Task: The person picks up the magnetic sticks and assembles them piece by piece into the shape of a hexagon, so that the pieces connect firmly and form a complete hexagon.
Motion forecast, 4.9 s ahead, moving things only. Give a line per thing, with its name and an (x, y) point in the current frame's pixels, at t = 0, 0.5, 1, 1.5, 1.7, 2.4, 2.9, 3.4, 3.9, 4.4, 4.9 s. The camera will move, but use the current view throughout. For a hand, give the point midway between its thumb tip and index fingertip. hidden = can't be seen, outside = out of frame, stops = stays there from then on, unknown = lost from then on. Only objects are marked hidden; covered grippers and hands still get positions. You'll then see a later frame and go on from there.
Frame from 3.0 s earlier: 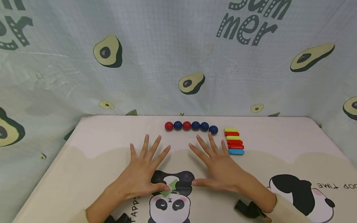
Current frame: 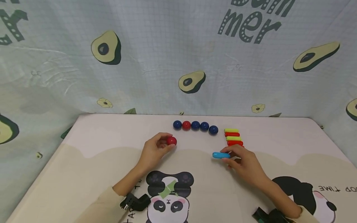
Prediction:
red magnetic ball: (172, 142) (181, 158) (183, 162) (184, 163) (182, 164) (172, 167) (170, 164) (169, 167) stops
light blue magnetic stick: (221, 155) (207, 160) (201, 163) (199, 164) (197, 164) (186, 163) (182, 158) (180, 161) stops
dark blue magnetic ball: (213, 130) (213, 130) (213, 130) (213, 130) (213, 130) (213, 130) (213, 130) (213, 130) (213, 135) (210, 138) (196, 146)
left hand: (171, 141) (180, 157) (182, 160) (183, 161) (184, 163) (182, 164) (180, 159) stops
right hand: (220, 157) (206, 161) (199, 164) (197, 165) (196, 165) (189, 162) (207, 133) (209, 131) (208, 135) (206, 137) (192, 146)

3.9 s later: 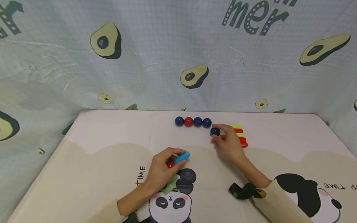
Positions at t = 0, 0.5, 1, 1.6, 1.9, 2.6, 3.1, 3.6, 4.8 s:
red magnetic ball: (170, 164) (170, 164) (168, 163) (169, 163) (169, 164) (170, 181) (167, 181) (167, 179) (170, 181)
light blue magnetic stick: (182, 158) (182, 157) (180, 157) (180, 157) (180, 158) (178, 169) (175, 169) (174, 167) (174, 166)
dark blue magnetic ball: (215, 132) (213, 134) (198, 143) (192, 149) (191, 150) (186, 153) (184, 153) (181, 151) (175, 149)
red magnetic stick: (244, 145) (244, 145) (244, 145) (244, 145) (244, 145) (244, 145) (244, 145) (239, 143) (236, 144)
left hand: (184, 157) (182, 157) (182, 156) (181, 156) (182, 157) (181, 154) (180, 151) (180, 150) (175, 148)
right hand: (211, 132) (209, 133) (194, 142) (188, 150) (188, 150) (186, 153) (211, 148) (240, 148) (237, 147)

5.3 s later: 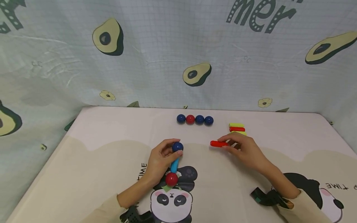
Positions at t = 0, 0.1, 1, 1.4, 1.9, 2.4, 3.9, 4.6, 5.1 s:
red magnetic ball: (172, 180) (172, 180) (172, 180) (175, 188) (175, 190) stops
light blue magnetic stick: (175, 164) (175, 164) (176, 165) (175, 172) (173, 174) stops
dark blue magnetic ball: (177, 147) (177, 147) (179, 149) (173, 154) (169, 155) stops
red magnetic stick: (219, 144) (216, 144) (193, 147) (187, 148) (182, 148) stops
dark blue magnetic ball: (209, 121) (209, 121) (209, 121) (209, 121) (209, 121) (209, 121) (194, 135) (191, 139) (191, 139)
right hand: (219, 145) (216, 145) (193, 146) (186, 145) (192, 134) (204, 121) (191, 137) (187, 141) (188, 139)

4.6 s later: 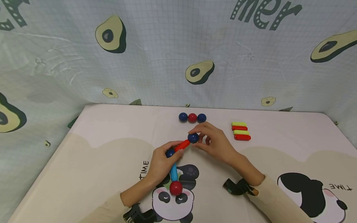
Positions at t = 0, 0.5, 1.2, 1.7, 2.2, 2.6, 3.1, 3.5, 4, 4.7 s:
red magnetic ball: (176, 188) (177, 189) (184, 194) (193, 202) (194, 204) (193, 204) (194, 204) stops
light blue magnetic stick: (174, 172) (174, 173) (178, 176) (183, 186) stops
dark blue magnetic ball: (170, 152) (170, 153) (171, 158) (175, 173) (173, 176) stops
red magnetic stick: (182, 146) (182, 146) (182, 149) (180, 161) (178, 164) stops
dark blue magnetic ball: (193, 138) (193, 138) (191, 139) (186, 144) (184, 146) stops
red magnetic stick: (242, 138) (242, 138) (242, 138) (242, 138) (242, 138) (242, 138) (242, 137) (245, 141) (239, 138) (204, 141)
right hand: (190, 140) (190, 138) (189, 139) (183, 144) (197, 135) (228, 135) (240, 140) (242, 143) (236, 140) (200, 142)

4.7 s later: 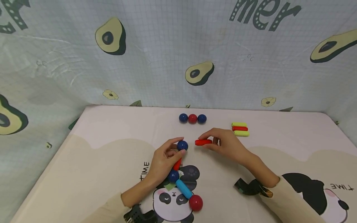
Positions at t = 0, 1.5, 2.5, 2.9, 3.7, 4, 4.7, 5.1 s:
red magnetic ball: (196, 203) (198, 200) (198, 199) (198, 200) (199, 200) (199, 199) (216, 203) (216, 204)
light blue magnetic stick: (184, 189) (183, 191) (184, 191) (184, 191) (183, 191) (184, 191) (199, 202) (199, 203)
dark blue magnetic ball: (173, 177) (169, 183) (169, 183) (168, 183) (168, 183) (168, 183) (181, 200) (181, 202)
red magnetic stick: (177, 164) (170, 170) (170, 170) (170, 170) (170, 171) (170, 170) (175, 182) (174, 184)
dark blue magnetic ball: (182, 146) (169, 150) (169, 150) (169, 150) (169, 150) (169, 150) (171, 168) (170, 169)
red magnetic stick: (204, 142) (183, 144) (182, 144) (182, 143) (182, 143) (182, 143) (181, 151) (179, 152)
dark blue magnetic ball: (202, 119) (202, 119) (204, 124) (205, 123) (198, 135) (195, 137) (188, 142) (186, 143)
right hand: (200, 143) (195, 130) (199, 124) (201, 124) (195, 136) (192, 139) (186, 143) (186, 143)

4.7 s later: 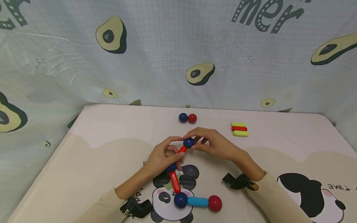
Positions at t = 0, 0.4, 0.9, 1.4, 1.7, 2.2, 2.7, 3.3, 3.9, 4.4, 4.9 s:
red magnetic ball: (215, 203) (215, 204) (214, 197) (213, 188) stops
light blue magnetic stick: (198, 202) (198, 203) (198, 196) (198, 187) (197, 189) (197, 190) (198, 190) (197, 190) (197, 191) (199, 193) (200, 193)
dark blue magnetic ball: (181, 200) (181, 202) (181, 195) (181, 187) (181, 189) (181, 190) (181, 190) (180, 190) (181, 191) (182, 196) (183, 197)
red magnetic stick: (175, 182) (174, 184) (174, 179) (173, 173) (173, 174) (172, 175) (173, 175) (173, 175) (172, 176) (172, 183) (171, 186)
dark blue magnetic ball: (171, 168) (170, 169) (168, 165) (166, 160) (167, 161) (166, 162) (167, 162) (167, 163) (166, 164) (162, 171) (160, 175)
red magnetic stick: (181, 152) (180, 153) (175, 148) (170, 143) (173, 145) (173, 146) (174, 146) (173, 147) (173, 148) (167, 158) (164, 162)
dark blue magnetic ball: (189, 142) (186, 144) (180, 137) (173, 131) (178, 134) (177, 136) (178, 136) (178, 137) (177, 137) (172, 142) (167, 144)
yellow magnetic stick: (240, 134) (240, 134) (240, 134) (240, 134) (239, 134) (241, 136) (237, 136) (207, 139) (191, 138) (185, 139) (181, 140)
left hand: (182, 147) (181, 146) (176, 141) (170, 135) (173, 138) (173, 138) (174, 139) (174, 138) (174, 139) (171, 140) (173, 142)
right hand: (186, 144) (186, 143) (213, 138) (233, 136) (237, 136) (239, 137) (234, 138) (205, 140) (189, 138) (183, 138) (179, 138)

